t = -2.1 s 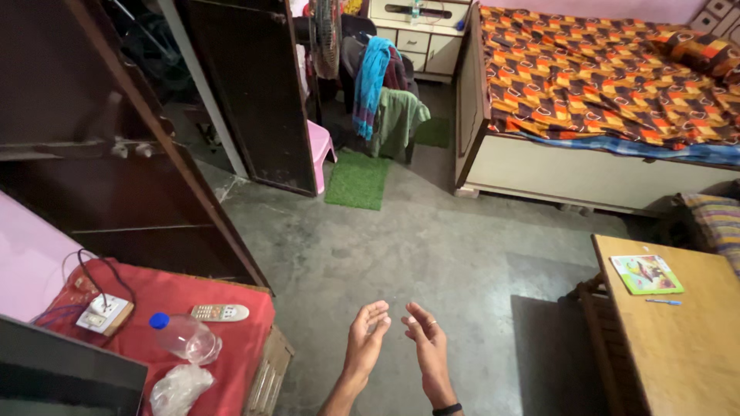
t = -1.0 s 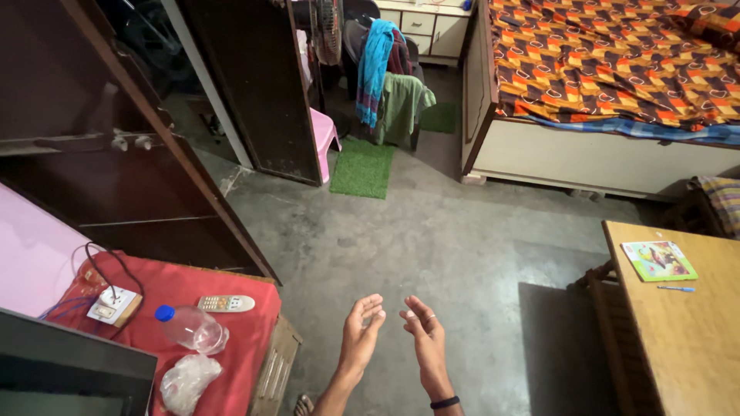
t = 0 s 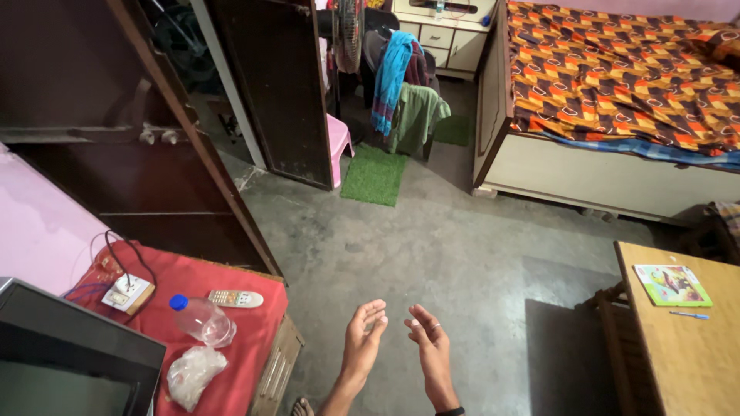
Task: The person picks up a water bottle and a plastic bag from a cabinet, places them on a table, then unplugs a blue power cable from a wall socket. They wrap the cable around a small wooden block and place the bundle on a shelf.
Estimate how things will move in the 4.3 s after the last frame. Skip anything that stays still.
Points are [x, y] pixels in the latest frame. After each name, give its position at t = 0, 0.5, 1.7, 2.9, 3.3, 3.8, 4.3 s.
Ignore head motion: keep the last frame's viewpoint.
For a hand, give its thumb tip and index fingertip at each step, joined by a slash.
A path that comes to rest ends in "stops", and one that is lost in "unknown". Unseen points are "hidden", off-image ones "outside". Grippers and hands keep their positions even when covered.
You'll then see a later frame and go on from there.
clear plastic bottle with blue cap: [205, 321] [205, 321] [205, 321] [223, 287] [213, 316] [214, 342] [219, 340]
crumpled translucent plastic bag: [194, 374] [194, 374] [194, 374] [194, 374] [194, 374] [194, 374] [252, 325]
light grey remote control: [236, 298] [236, 298] [236, 298] [246, 263] [249, 261] [233, 299] [238, 308]
left hand: [383, 318]/[380, 302] [362, 318]/[360, 304] [203, 310]/[177, 309] [203, 262]/[185, 259] [191, 286]/[172, 285] [191, 311]/[166, 311] [200, 311]/[176, 311]
right hand: [416, 323]/[416, 307] [407, 319]/[407, 304] [263, 272]/[262, 262] [249, 257]/[253, 246] [253, 260]/[243, 245] [223, 296]/[220, 286] [236, 299]/[227, 294]

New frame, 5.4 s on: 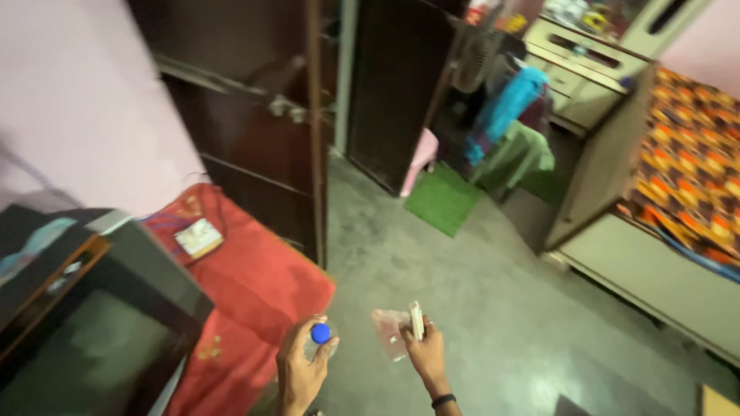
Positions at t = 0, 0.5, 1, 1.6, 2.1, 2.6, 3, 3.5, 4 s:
clear plastic bottle with blue cap: [318, 342] [458, 378] [589, 384] [685, 381] outside outside outside outside outside
crumpled translucent plastic bag: [390, 332] [510, 393] outside outside outside outside outside outside outside
light grey remote control: [416, 321] [551, 399] outside outside outside outside outside outside outside
left hand: [333, 339]/[319, 320] [475, 380]/[467, 355] [612, 397]/[608, 368] [701, 398]/[707, 376] outside outside outside outside outside
right hand: [404, 329]/[412, 328] [533, 397]/[534, 398] outside outside outside outside outside outside outside

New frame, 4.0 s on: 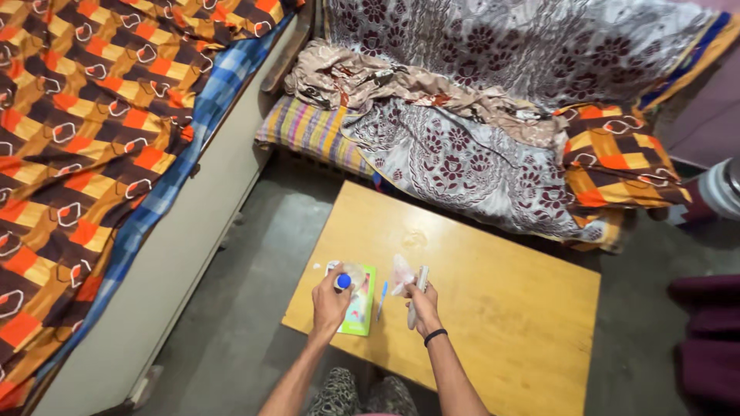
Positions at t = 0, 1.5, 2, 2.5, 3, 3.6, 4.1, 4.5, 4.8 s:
clear plastic bottle with blue cap: [347, 281] [357, 221] [362, 225] [346, 241] [346, 241] [346, 241] hidden hidden hidden
crumpled translucent plastic bag: [401, 275] [375, 252] [375, 252] [375, 252] [375, 252] [375, 252] [375, 252] hidden hidden
light grey remote control: [417, 295] [403, 257] [392, 263] [392, 263] [392, 263] [392, 263] [392, 263] hidden hidden
left hand: [350, 285]/[342, 266] [358, 221]/[357, 206] [364, 224]/[362, 210] [364, 228]/[359, 208] [390, 248]/[391, 233] [506, 380]/[510, 363] outside outside outside
right hand: [407, 283]/[410, 279] [391, 247]/[412, 248] [389, 255]/[395, 255] [394, 260]/[398, 259] [440, 273]/[442, 268] outside outside outside outside

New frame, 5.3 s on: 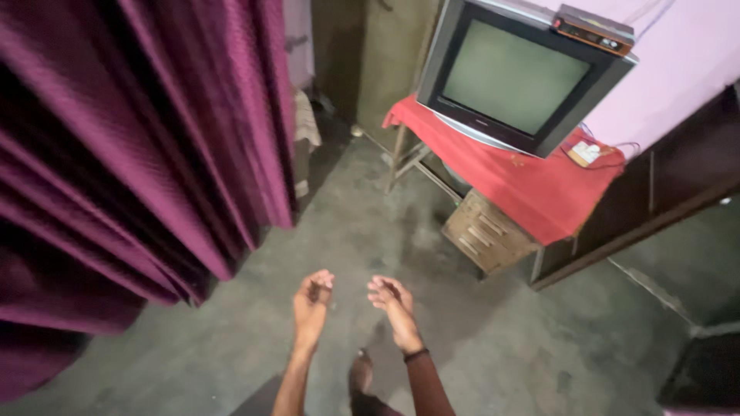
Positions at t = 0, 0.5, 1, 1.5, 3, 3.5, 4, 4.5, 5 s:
left hand: [327, 282]/[327, 274] [370, 186]/[370, 183] [395, 145]/[396, 147] [419, 143]/[421, 144] [561, 6]/outside [582, 2]/outside [598, 7]/outside [608, 9]/outside [605, 7]/outside
right hand: [380, 285]/[375, 279] [411, 194]/[406, 194] [432, 171]/[429, 172] [458, 160]/[454, 164] [575, 95]/[572, 96] [634, 58]/[633, 58] [675, 51]/[675, 49] [695, 33]/[694, 30] outside

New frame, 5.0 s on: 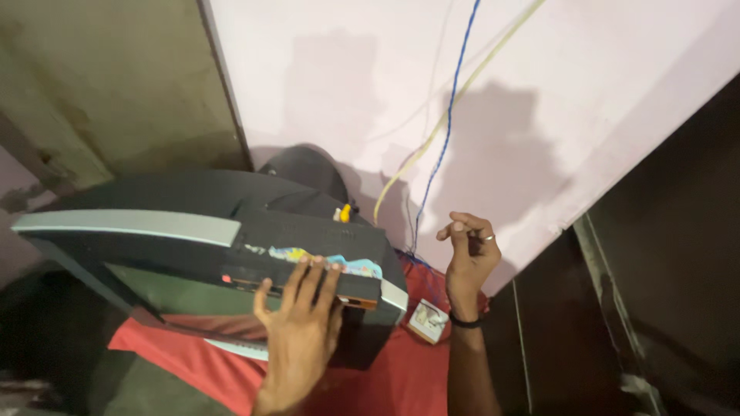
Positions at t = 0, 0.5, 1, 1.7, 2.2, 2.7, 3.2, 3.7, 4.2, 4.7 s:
blue power cable with white plug: [447, 136] [447, 136] [447, 136] [454, 131] [456, 138] [480, 171] outside outside outside outside
left hand: [339, 304]/[334, 266] [325, 318]/[320, 279] [324, 329]/[318, 286] [331, 353]/[324, 313] [331, 361]/[325, 323] [323, 349]/[318, 308] [311, 356]/[312, 323] outside outside outside
right hand: [456, 224]/[454, 219] [391, 211]/[389, 203] [376, 164]/[399, 118] [532, 4]/[542, 2] [555, 49]/[569, 46] [582, 119]/[603, 118] [544, 327]/[564, 319] [414, 390]/[420, 392] [363, 408]/[347, 406] outside

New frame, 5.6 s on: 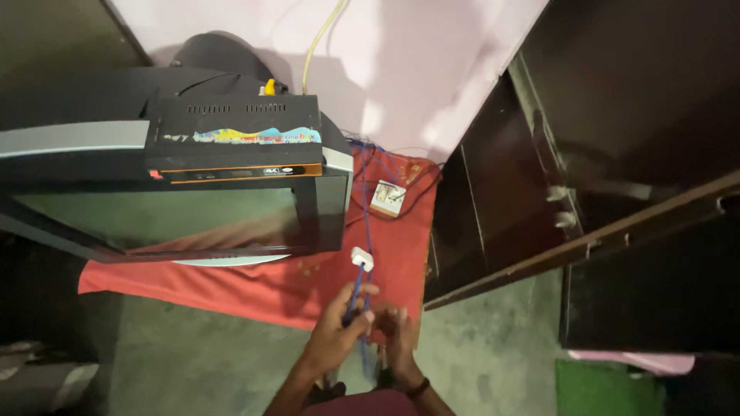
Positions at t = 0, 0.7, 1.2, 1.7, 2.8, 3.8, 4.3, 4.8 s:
blue power cable with white plug: [363, 303] [491, 283] [430, 266] [321, 282] [266, 238] [377, 321] [382, 326] [376, 274]
left hand: [372, 316]/[375, 291] [385, 342]/[391, 338] [331, 296]/[336, 281] [321, 326]/[339, 325] [119, 306]/[148, 246] [315, 263]/[332, 249] [339, 273]/[354, 266] [333, 274]/[341, 279]
right hand: [397, 306]/[371, 307] [505, 288]/[497, 273] [436, 279]/[433, 280] [341, 318]/[357, 293] [375, 292]/[376, 291] [426, 310]/[437, 312] [438, 311]/[455, 313] [400, 292]/[412, 298]

